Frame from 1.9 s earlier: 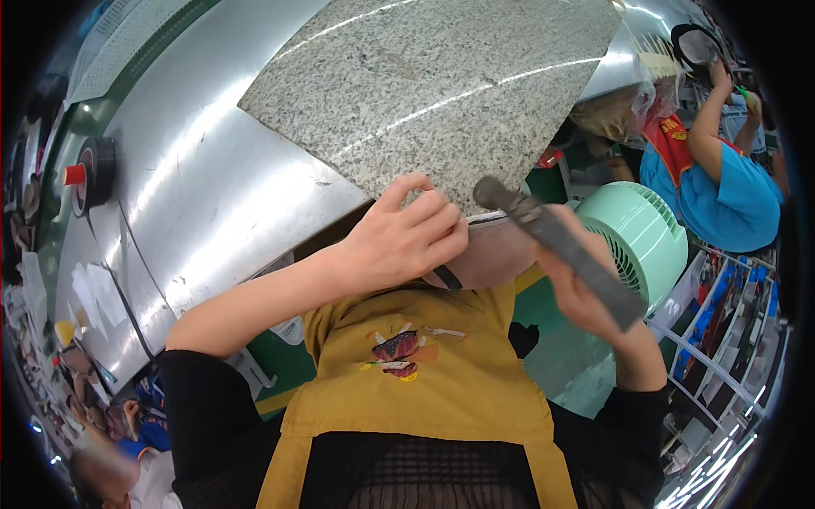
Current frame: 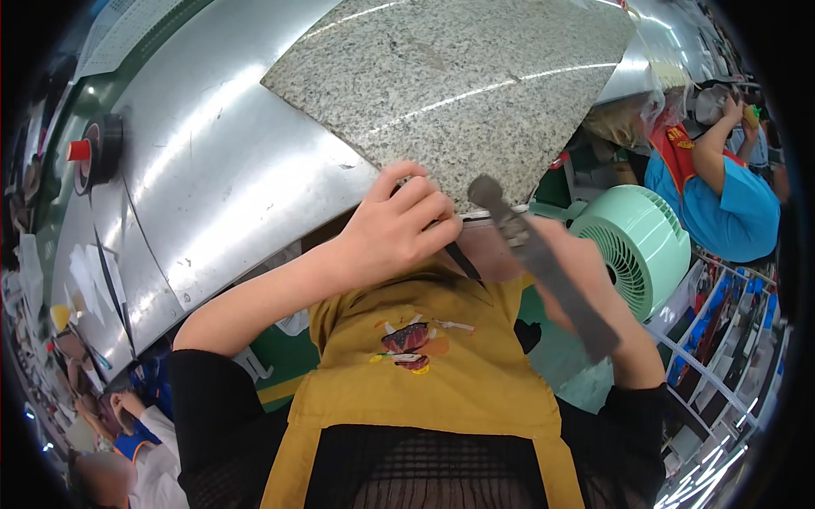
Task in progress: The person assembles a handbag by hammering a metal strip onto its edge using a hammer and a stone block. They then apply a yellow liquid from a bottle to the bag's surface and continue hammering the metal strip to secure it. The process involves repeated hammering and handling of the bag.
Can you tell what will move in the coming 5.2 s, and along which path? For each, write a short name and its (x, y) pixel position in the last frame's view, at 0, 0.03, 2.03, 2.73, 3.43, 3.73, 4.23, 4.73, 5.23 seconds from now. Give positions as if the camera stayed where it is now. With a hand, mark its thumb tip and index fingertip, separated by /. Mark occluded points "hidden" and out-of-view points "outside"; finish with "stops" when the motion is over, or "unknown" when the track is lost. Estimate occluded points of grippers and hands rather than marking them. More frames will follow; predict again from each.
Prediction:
steel hammer with wooden handle: (532, 251) (520, 260) (546, 247) (541, 242) (533, 248) (523, 251) (553, 219) (565, 237) (542, 260)
brown bag piece with black strips and white lining: (475, 251) (469, 253) (466, 255) (462, 257) (462, 258) (459, 260) (468, 261) (482, 255) (480, 261)
left hand: (438, 231)/(450, 223) (436, 232)/(449, 224) (440, 230)/(461, 217) (432, 231)/(452, 218) (428, 229)/(442, 221) (429, 234)/(445, 225) (454, 237)/(455, 223) (463, 230)/(474, 216) (457, 229)/(474, 220)
right hand: (515, 269)/(509, 229) (513, 271)/(505, 231) (526, 268)/(521, 230) (521, 264)/(509, 228) (511, 276)/(506, 235) (509, 278)/(500, 234) (536, 242)/(522, 231) (549, 248)/(542, 225) (531, 275)/(521, 229)

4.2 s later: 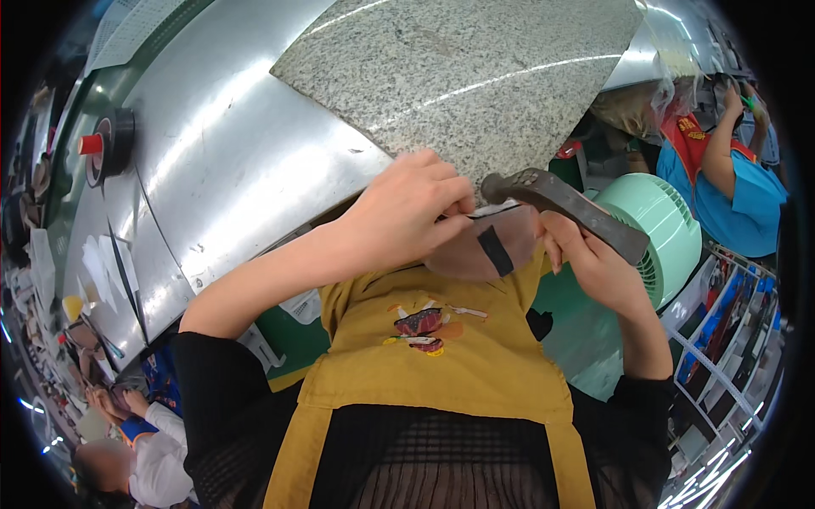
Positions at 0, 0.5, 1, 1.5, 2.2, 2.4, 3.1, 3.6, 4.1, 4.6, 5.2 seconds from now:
steel hammer with wooden handle: (562, 200) (574, 219) (551, 241) (571, 214) (560, 232) (545, 249) (533, 247) (544, 241) (580, 219) (579, 234) (571, 222)
brown bag piece with black strips and white lining: (478, 242) (492, 237) (489, 243) (488, 238) (481, 238) (483, 248) (478, 242) (479, 242) (493, 241) (496, 237) (485, 237)
left hand: (463, 218)/(464, 204) (472, 212)/(484, 198) (466, 211)/(483, 201) (457, 216)/(482, 203) (450, 216)/(473, 203) (453, 218)/(475, 207) (447, 219)/(467, 207) (450, 211)/(460, 205) (487, 210)/(494, 200) (471, 217)/(491, 204) (462, 215)/(477, 207)
right hand: (545, 223)/(531, 212) (558, 229)/(550, 206) (540, 257)/(530, 210) (551, 247)/(539, 205) (544, 255)/(533, 207) (540, 257)/(522, 219) (528, 260)/(515, 212) (523, 260)/(515, 218) (561, 237)/(554, 221) (553, 248)/(550, 209) (554, 235)/(545, 209)

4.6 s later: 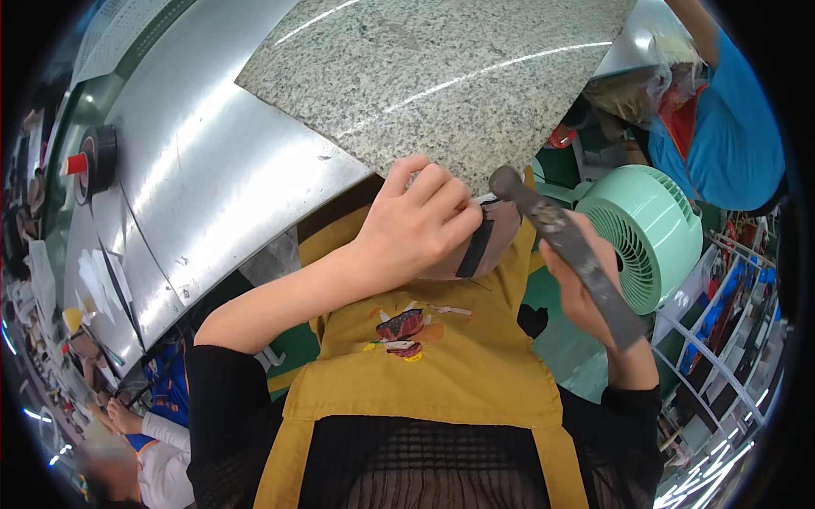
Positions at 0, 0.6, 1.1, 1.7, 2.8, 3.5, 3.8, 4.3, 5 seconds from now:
steel hammer with wooden handle: (564, 238) (554, 226) (520, 253) (548, 235) (555, 228) (549, 239) (570, 212) (557, 224) (530, 248)
brown bag piece with black strips and white lining: (475, 242) (464, 241) (463, 245) (459, 246) (456, 248) (453, 252) stops
left hand: (449, 220)/(469, 207) (440, 219)/(454, 210) (442, 220)/(456, 210) (433, 233)/(452, 215) (443, 216)/(453, 212) (433, 227)/(451, 215) (447, 211)/(462, 203) (439, 221)/(460, 209) (437, 230)/(450, 218)
right hand: (536, 253)/(531, 212) (535, 241)/(525, 213) (512, 263)/(504, 219) (520, 255)/(505, 218) (531, 241)/(521, 216) (522, 261)/(509, 216) (541, 237)/(527, 210) (539, 236)/(528, 215) (525, 254)/(506, 217)

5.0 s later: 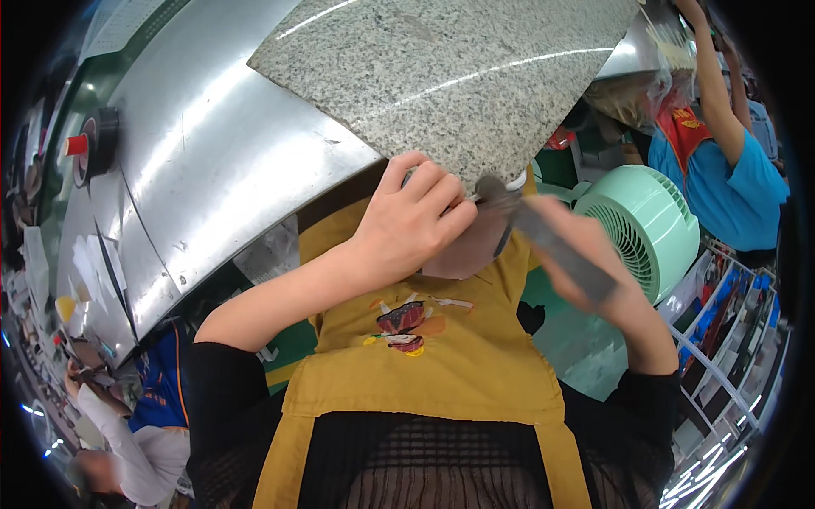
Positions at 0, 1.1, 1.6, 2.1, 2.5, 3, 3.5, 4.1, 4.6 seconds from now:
steel hammer with wooden handle: (540, 234) (539, 240) (535, 241) (552, 175) (495, 90) stops
brown bag piece with black strips and white lining: (463, 246) (469, 248) (466, 249) (467, 242) (457, 266) (455, 291) (440, 287) (444, 275) (448, 265)
left hand: (445, 218)/(458, 206) (450, 220)/(468, 205) (446, 223)/(460, 210) (448, 214)/(462, 205) (439, 245)/(454, 236) (445, 262)/(450, 253) (409, 301)/(419, 274) (415, 285)/(424, 262) (449, 239)/(441, 229)
right hand: (533, 242)/(516, 204) (535, 252)/(521, 208) (528, 247)/(516, 213) (526, 188)/(520, 159) (497, 201)/(496, 168) (486, 288)/(489, 275) (494, 274)/(494, 265) (489, 243)/(488, 234) (506, 237)/(503, 223)

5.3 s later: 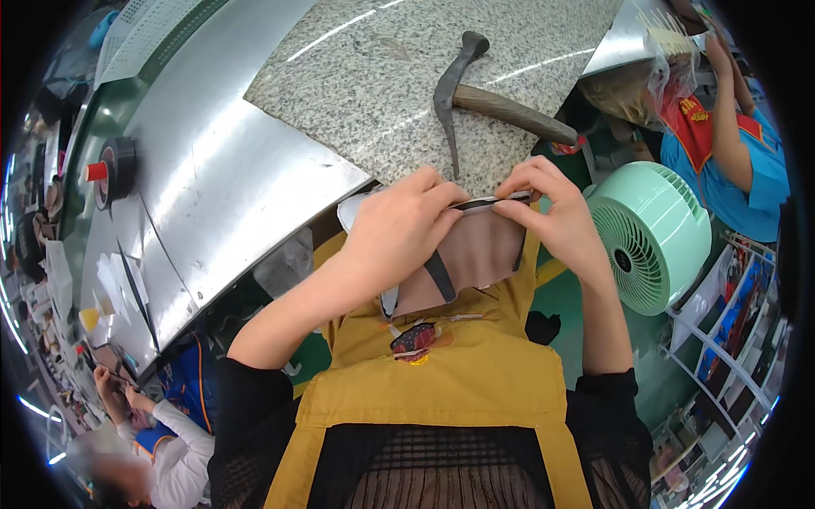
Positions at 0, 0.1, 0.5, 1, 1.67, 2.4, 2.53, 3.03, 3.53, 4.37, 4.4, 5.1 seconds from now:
steel hammer with wooden handle: (476, 101) (476, 101) (476, 101) (476, 101) (560, 110) (549, 223) (561, 213) (533, 236) (552, 220) (519, 241) (522, 237) (538, 221)
left hand: (454, 215)/(458, 200) (453, 216)/(459, 200) (449, 224)/(451, 210) (458, 211)/(465, 197) (454, 213)/(473, 201) (441, 218)/(472, 199) (442, 218)/(467, 201) (443, 221)/(455, 205) (434, 228)/(455, 209) (426, 224)/(437, 215) (425, 225)/(438, 215) (439, 222)/(446, 213)
right hand: (501, 208)/(504, 191) (500, 211)/(502, 194) (485, 220)/(497, 205) (494, 206)/(502, 194) (545, 130)/(533, 127) (536, 237)/(525, 202) (538, 239)/(524, 196) (518, 248)/(506, 211) (527, 251)/(510, 202) (505, 260)/(492, 217) (508, 259)/(492, 213) (515, 245)/(499, 208)

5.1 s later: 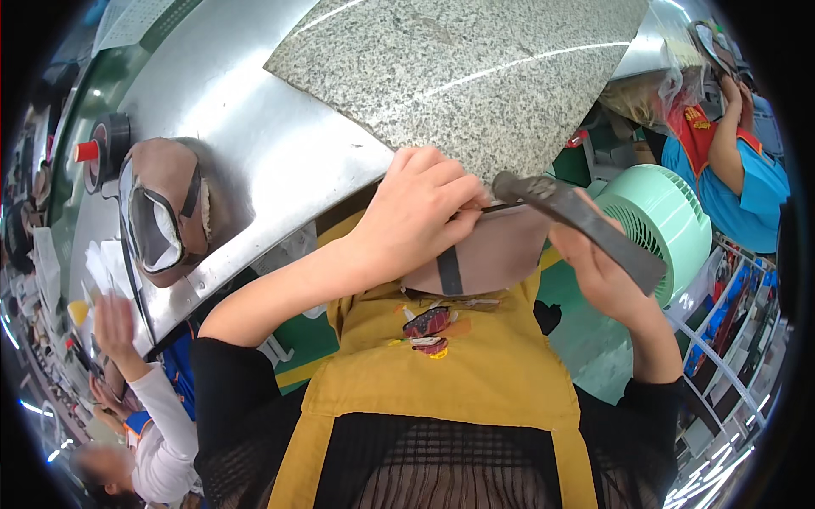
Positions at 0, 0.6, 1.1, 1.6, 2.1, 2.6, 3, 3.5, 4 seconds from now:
steel hammer with wooden handle: (576, 215) (577, 222) (564, 222) (567, 225) (548, 239) (572, 150) (530, 104) stops
brown bag piece with black strips and white lining: (472, 247) (487, 239) (486, 237) (488, 244) (487, 246) (485, 235) (483, 254) (477, 282) (479, 261)
left hand: (469, 209)/(479, 201) (468, 210)/(486, 197) (463, 211)/(478, 197) (463, 216)/(478, 203) (461, 222)/(474, 209) (461, 211)/(472, 202) (463, 232)/(472, 226) (455, 273)/(454, 259) (475, 233)/(463, 221)
right hand: (551, 237)/(538, 200) (560, 228)/(548, 204) (554, 237)/(537, 199) (552, 237)/(535, 198) (544, 237)/(527, 205) (544, 168)/(540, 136) (520, 184)/(527, 154) (505, 261)/(512, 250) (517, 224)/(526, 206)

